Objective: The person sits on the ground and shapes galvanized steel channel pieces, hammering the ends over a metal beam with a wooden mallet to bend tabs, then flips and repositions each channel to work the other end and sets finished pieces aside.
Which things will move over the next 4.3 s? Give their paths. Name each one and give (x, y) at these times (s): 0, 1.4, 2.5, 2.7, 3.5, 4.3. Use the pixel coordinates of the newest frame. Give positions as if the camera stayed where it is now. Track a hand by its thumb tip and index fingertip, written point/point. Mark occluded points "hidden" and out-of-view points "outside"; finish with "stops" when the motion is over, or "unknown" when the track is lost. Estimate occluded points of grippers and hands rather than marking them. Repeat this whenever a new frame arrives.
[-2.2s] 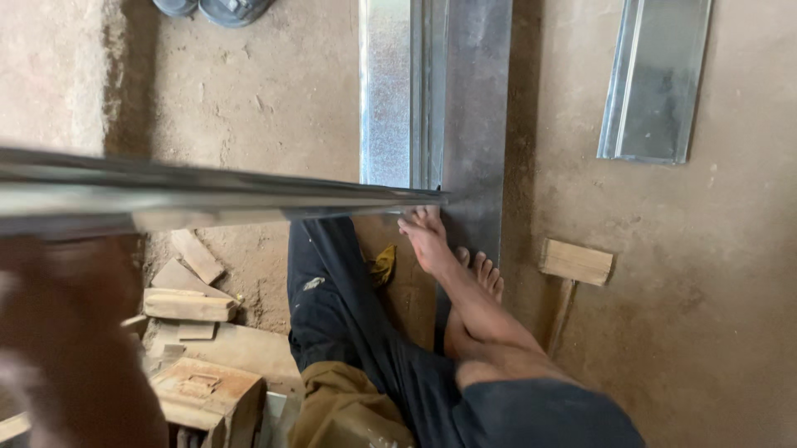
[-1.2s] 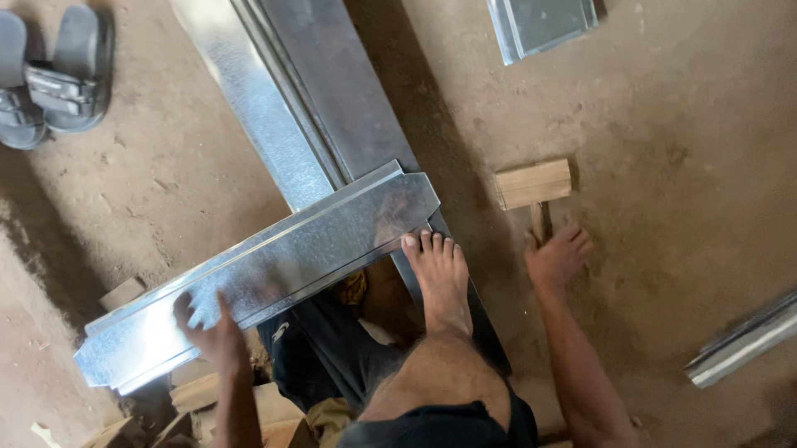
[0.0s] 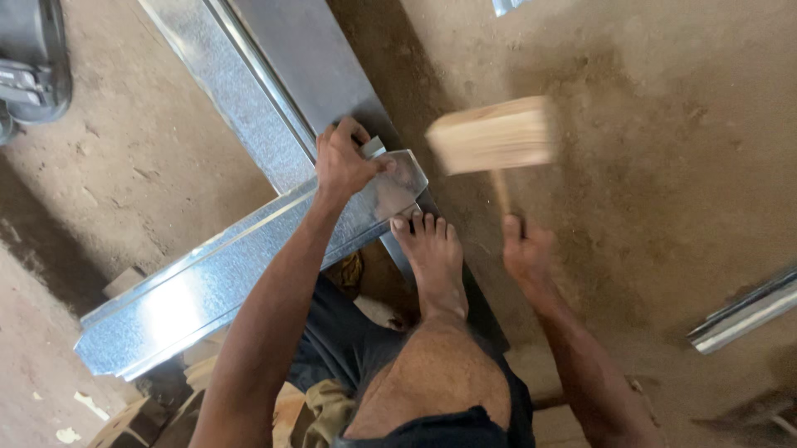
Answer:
wooden mallet: (494, 147) (505, 148) (505, 148) (505, 148) (642, 89) (557, 95)
galvanized steel channel: (255, 259) (264, 238) (266, 224) (270, 222) (266, 220) (258, 226)
left hand: (391, 170)/(361, 144) (266, 259)/(257, 224) (392, 154)/(347, 121) (388, 157)/(349, 128) (389, 156)/(348, 123) (393, 153)/(353, 119)
right hand: (510, 224)/(513, 231) (418, 132)/(425, 146) (435, 134)/(435, 144) (506, 192)/(535, 186) (582, 187)/(561, 190) (510, 153)/(484, 180)

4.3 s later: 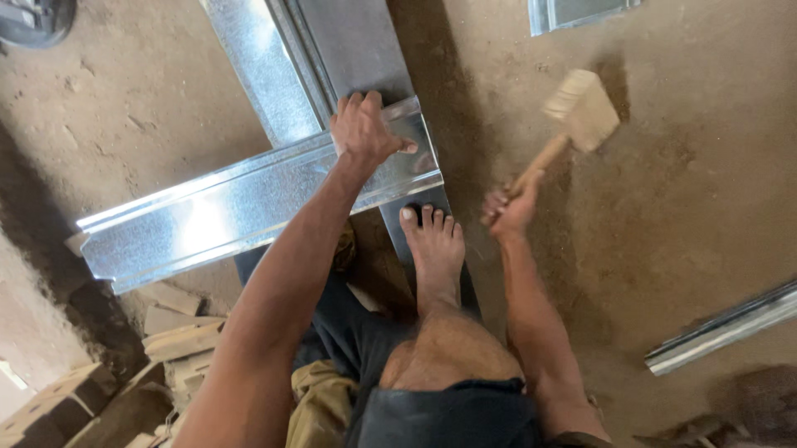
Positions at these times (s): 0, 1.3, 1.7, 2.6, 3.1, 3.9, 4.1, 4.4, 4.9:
wooden mallet: (574, 122) (377, 113) (557, 189) (555, 190) (554, 197) (608, 173) (481, 175) (481, 183) (523, 164)
galvanized steel channel: (264, 199) (245, 123) (256, 117) (183, 222) (246, 234) (251, 244) (257, 243) (256, 243) (249, 241)
left hand: (411, 149)/(378, 109) (257, 62)/(260, 80) (152, 157)/(167, 127) (292, 139)/(271, 149) (321, 166)/(303, 166) (400, 178)/(378, 146) (398, 180)/(376, 149) (401, 179)/(380, 150) (295, 190)/(270, 151)
right hand: (521, 168)/(491, 189) (379, 218)/(388, 213) (529, 250)/(537, 250) (524, 243)/(529, 244) (522, 251)/(528, 253) (542, 248)/(531, 245) (505, 238)/(507, 244) (510, 245)/(513, 256) (516, 217)/(524, 217)

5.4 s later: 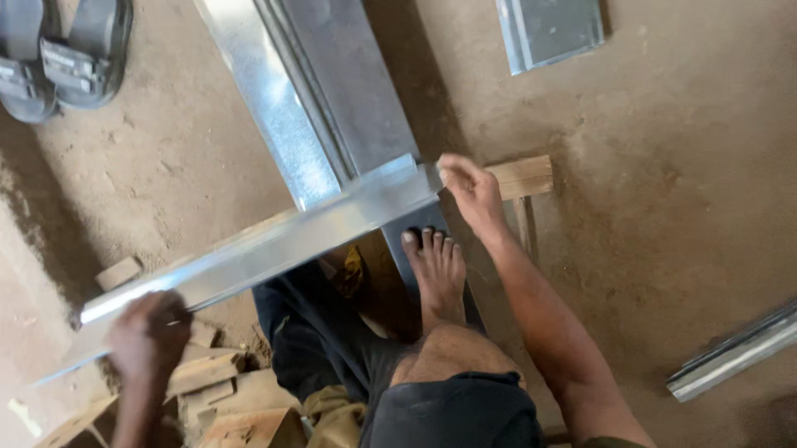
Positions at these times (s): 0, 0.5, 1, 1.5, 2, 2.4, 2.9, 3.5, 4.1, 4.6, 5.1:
wooden mallet: (519, 189) (519, 189) (519, 189) (519, 189) (757, 349) (739, 185) (479, 156) (547, 210) (320, 203) (506, 191) (553, 182)
galvanized steel channel: (261, 255) (283, 223) (281, 222) (281, 221) (278, 223) (275, 225) (267, 227) (270, 213) (256, 163) stops
left hand: (189, 298)/(188, 303) (336, 190)/(315, 160) (409, 175)/(373, 139) (408, 175)/(370, 139) (408, 174)/(371, 141) (410, 175)/(371, 140) (412, 173)/(373, 139) (357, 241)/(336, 194) (291, 109)/(292, 122) (262, 138)/(260, 137) (237, 187)/(260, 162)
right hand: (444, 172)/(443, 165) (438, 165)/(442, 176) (437, 155)/(439, 172) (498, 216)/(525, 207) (654, 319)/(609, 295) (631, 213)/(581, 206) (518, 179)/(497, 207) (547, 254)/(544, 265) (376, 257)/(382, 249) (497, 268)/(510, 260) (410, 122)/(408, 98)

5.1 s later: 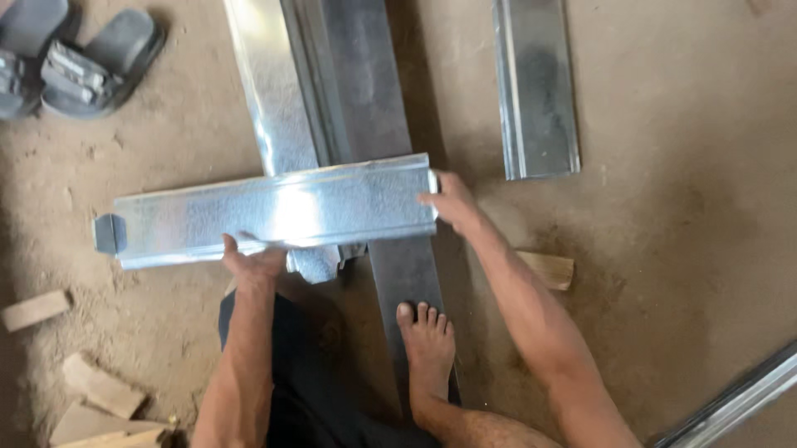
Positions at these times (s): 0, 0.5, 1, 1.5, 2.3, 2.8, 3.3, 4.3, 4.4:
galvanized steel channel: (274, 213) (506, 86) (545, 62) (543, 128) stops
galvanized steel channel: (274, 93) (274, 93) (274, 93) (274, 93) (323, 173) (428, 236) (133, 316) (145, 316) (183, 300)
left hand: (226, 232)/(256, 211) (401, 183)/(368, 102) (407, 205)/(382, 117) (360, 219)/(351, 210) (388, 301)/(391, 308) (292, 228)/(307, 221) outside outside unknown
right hand: (418, 204)/(417, 183) (514, 211)/(521, 211) (580, 138)/(567, 139) (566, 213)/(564, 202) (404, 281)/(399, 285) (575, 255)/(592, 249) (342, 294)/(353, 251) (363, 284)/(371, 266) (399, 273)/(408, 259)

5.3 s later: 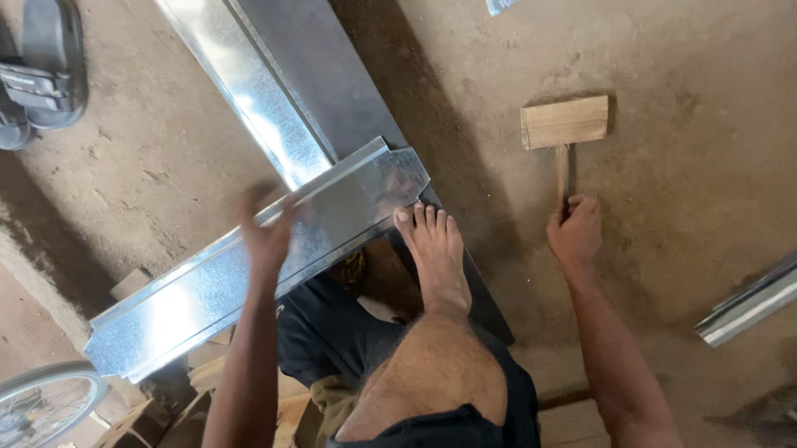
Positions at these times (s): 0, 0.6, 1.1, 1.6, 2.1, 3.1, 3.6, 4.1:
wooden mallet: (564, 133) (586, 164) (511, 141) (503, 141) stops
galvanized steel channel: (259, 259) (268, 256) (265, 255) (263, 253) (270, 238) (272, 223) (272, 218) (276, 218)
left hand: (289, 203)/(274, 194) (391, 165)/(364, 145) (393, 165)/(366, 144) (247, 242)/(231, 217) (217, 290)/(221, 297) (398, 152)/(360, 118) stops
right hand: (552, 214)/(577, 200) (531, 229)/(527, 234) (516, 226)/(516, 241) (504, 187)/(518, 171) (424, 129)/(422, 123) (415, 126)/(428, 146) (415, 126)/(427, 147) (494, 164)/(522, 157)

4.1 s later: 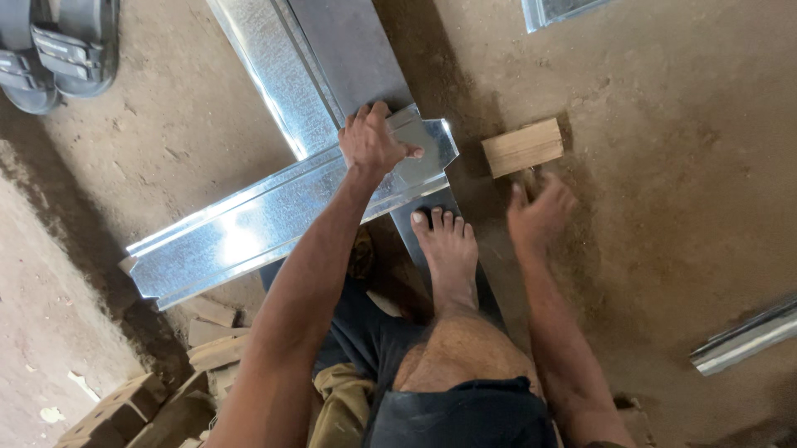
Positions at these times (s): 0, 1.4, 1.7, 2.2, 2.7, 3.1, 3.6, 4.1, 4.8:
wooden mallet: (524, 157) (502, 120) (501, 125) (546, 191) (310, 186) (398, 144) (567, 168) (557, 165) (552, 173)
galvanized steel channel: (293, 209) (282, 213) (278, 215) (291, 185) (276, 146) (276, 147) (280, 138) outside (259, 250)
left hand: (418, 156)/(386, 116) (420, 156)/(388, 113) (423, 152)/(388, 109) (298, 201)/(301, 177) (287, 84)/(296, 104) (286, 88)/(296, 102) (200, 166)/(225, 159) outside (323, 179)/(304, 193)
right hand: (514, 178)/(542, 173) (515, 169)/(503, 195) (511, 177)/(509, 203) (543, 261)/(550, 260) (366, 239)/(372, 232) (410, 234)/(420, 230) (548, 226)/(553, 225) (538, 222)/(542, 220) (533, 227)/(543, 227)

